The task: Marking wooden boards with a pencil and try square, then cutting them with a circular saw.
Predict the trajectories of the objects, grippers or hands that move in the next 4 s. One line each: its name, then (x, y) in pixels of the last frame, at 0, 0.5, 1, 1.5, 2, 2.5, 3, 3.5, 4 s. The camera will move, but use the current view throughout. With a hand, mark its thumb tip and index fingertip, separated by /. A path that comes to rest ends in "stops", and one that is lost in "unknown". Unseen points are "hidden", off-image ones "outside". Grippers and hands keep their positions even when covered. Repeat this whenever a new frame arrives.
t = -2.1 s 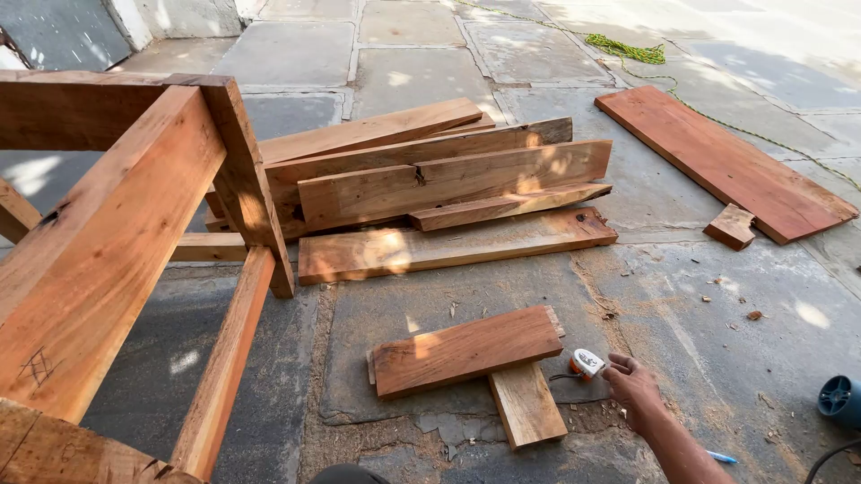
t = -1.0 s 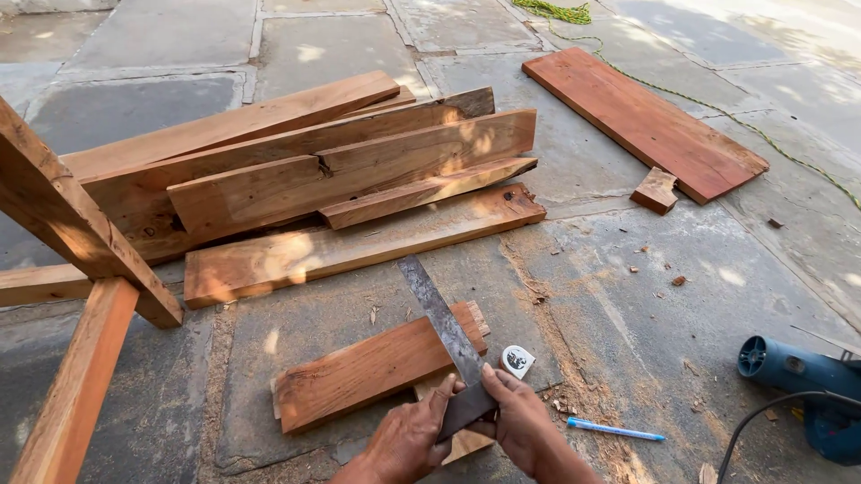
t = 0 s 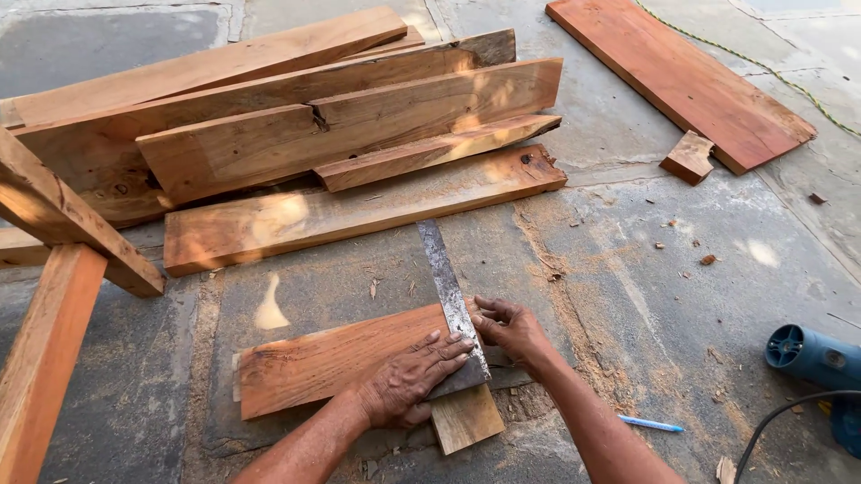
short reddish wooden board: (352, 360) (347, 364) (356, 365) (363, 352) (368, 348) (366, 345) (361, 348) stops
blue pen: (651, 423) (618, 427) (533, 339) (514, 319) (522, 315) (588, 336) (540, 364) (532, 357) (498, 271)
right hand: (477, 322)/(477, 301) (630, 444)/(643, 430) (510, 322)/(507, 317) (476, 332)/(479, 322) (483, 325)/(485, 316) (552, 326)/(535, 325) (508, 356)/(501, 353) (499, 353)/(497, 352) (480, 301)/(487, 321)

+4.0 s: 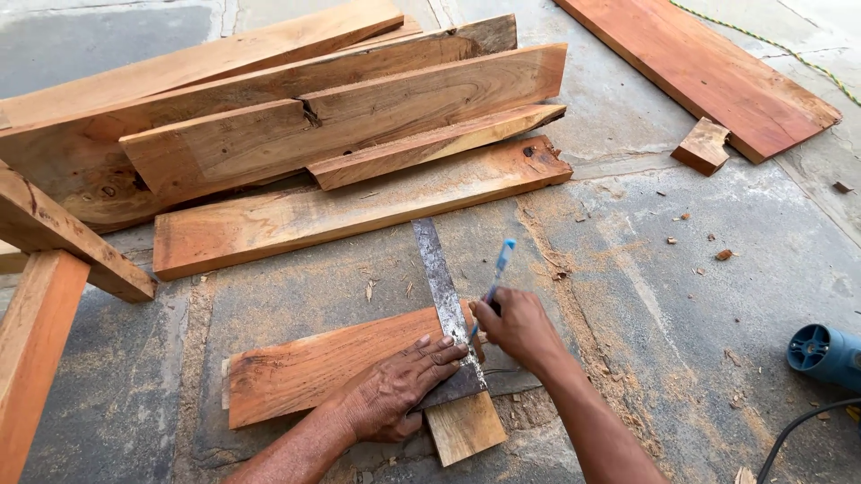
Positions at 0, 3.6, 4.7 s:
metal try square: (447, 307) (303, 253) (303, 253)
short reddish wooden board: (346, 363) (447, 302) (614, 310)
left hand: (417, 415)/(458, 362) (435, 339)/(407, 333) unknown

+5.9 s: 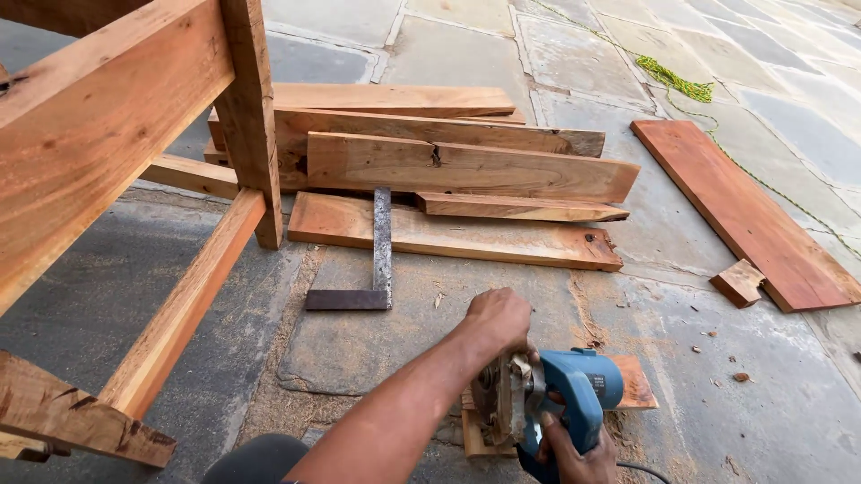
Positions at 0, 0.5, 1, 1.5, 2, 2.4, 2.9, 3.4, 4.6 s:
left hand: (532, 350)/(505, 334) (516, 339)/(510, 331) (485, 302)/(490, 311) (478, 331)/(471, 325) (489, 335)/(468, 327) (490, 337)/(470, 330) (491, 311)/(490, 317) (516, 325)/(496, 337) (552, 351)/(532, 342)
right hand: (549, 416)/(557, 398) (567, 394)/(551, 413) (567, 404)/(555, 418) (583, 430)/(572, 432) (594, 419)/(577, 423) (597, 412)/(582, 424) (589, 419)/(577, 428) (591, 426)/(583, 437) (566, 403)/(556, 429)

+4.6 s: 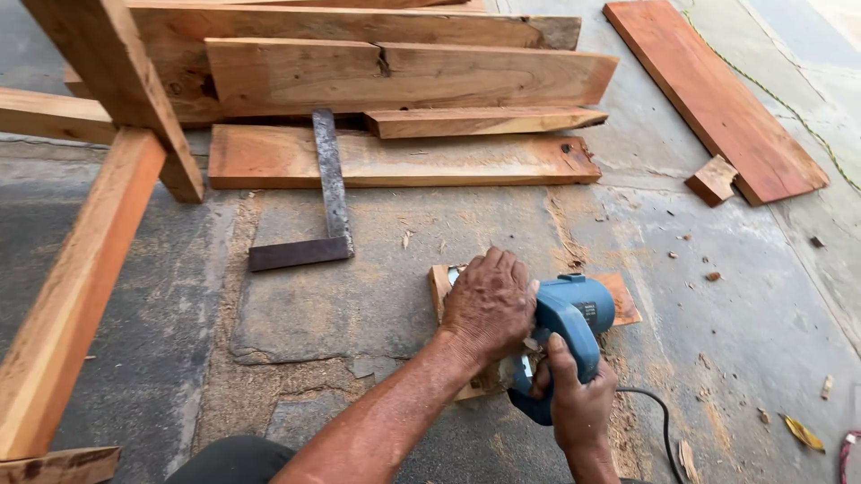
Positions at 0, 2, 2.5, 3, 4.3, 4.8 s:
short reddish wooden board: (619, 298) (605, 286) (567, 215) (364, 334) (341, 326) (336, 326)
blue circular saw: (552, 329) hidden hidden (726, 390) (751, 397) (751, 397)
left hand: (536, 288)/(513, 279) (666, 320)/(603, 265) (686, 227)/(641, 199) (457, 294)/(421, 300) (430, 378)/(442, 290) (428, 386)/(439, 290)

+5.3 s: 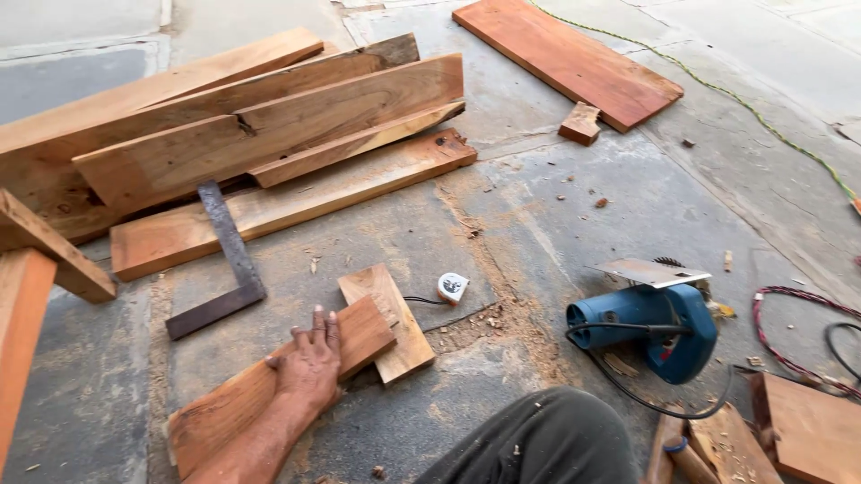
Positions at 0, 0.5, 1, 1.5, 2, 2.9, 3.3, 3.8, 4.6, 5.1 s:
metal try square: (235, 253) (235, 253) (235, 253) (235, 253) (235, 253) (235, 253) (235, 253) (235, 253) (239, 235) (367, 280)
short reddish wooden board: (269, 386) (272, 367) (274, 376) (276, 375) (279, 375) (280, 376) (278, 375) (277, 346) stops
blue pen: hidden (556, 322) (477, 312) (458, 321) (456, 321) (456, 321) (456, 320) (433, 324) (438, 310) (437, 323)
left hand: (342, 392)/(331, 313) (327, 354)/(330, 341) (338, 372)/(354, 326) (340, 393)/(359, 318) (338, 386)/(360, 318) (339, 390)/(360, 319) (336, 387)/(358, 319) (337, 343)/(339, 316) (254, 285)/(246, 264) (301, 245)/(317, 262)
right hand: (664, 430)/(670, 440) (508, 290)/(499, 291) (440, 298)/(426, 294) (413, 324)/(411, 315) (410, 323)/(409, 313) (409, 323)/(408, 314) (408, 322)/(409, 313) (403, 313)/(396, 297) (415, 303)/(415, 287) (407, 328)/(420, 307)

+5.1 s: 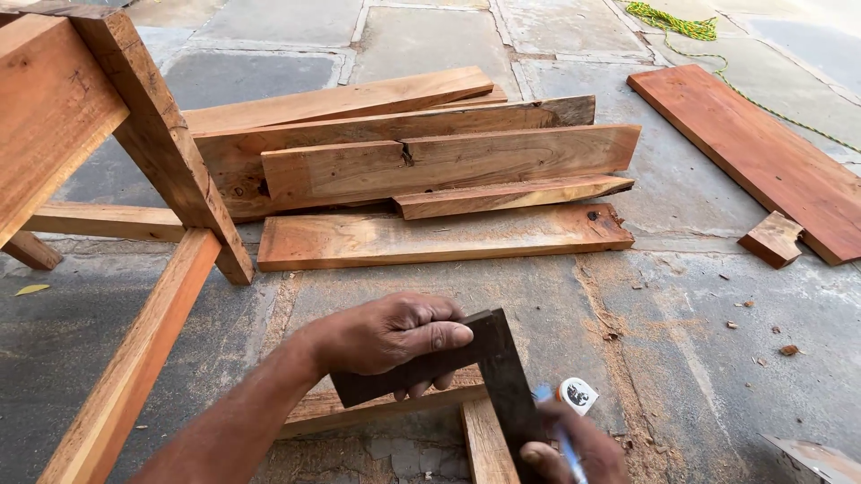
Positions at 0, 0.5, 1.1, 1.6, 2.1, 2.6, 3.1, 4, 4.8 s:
metal try square: (504, 376) (485, 399) (488, 419) (491, 420) (490, 420) (489, 415) (496, 409) (501, 431) (502, 472)
short reddish wooden board: (383, 407) (379, 395) (375, 399) (372, 402) (367, 402) (370, 403) (377, 409) (377, 409) (399, 457)
blue pen: (564, 444) (524, 463) (584, 464) (556, 416) (531, 395) (568, 407) outside outside (624, 466)
left hand: (453, 326)/(459, 343) (443, 348)/(425, 329) (448, 364)/(425, 344) (451, 366)/(425, 345) (449, 365)/(425, 346) (450, 366)/(426, 346) (445, 363)/(415, 325) (452, 384)/(422, 339) (460, 403)/(426, 385)
right hand: (526, 437)/(543, 412) (490, 429)/(479, 444) (561, 398)/(546, 382) (526, 389)/(525, 376) (509, 386)/(507, 371) (535, 401)/(531, 402) (503, 447)/(498, 447) (513, 473)/(510, 465) (609, 441)/(591, 418)

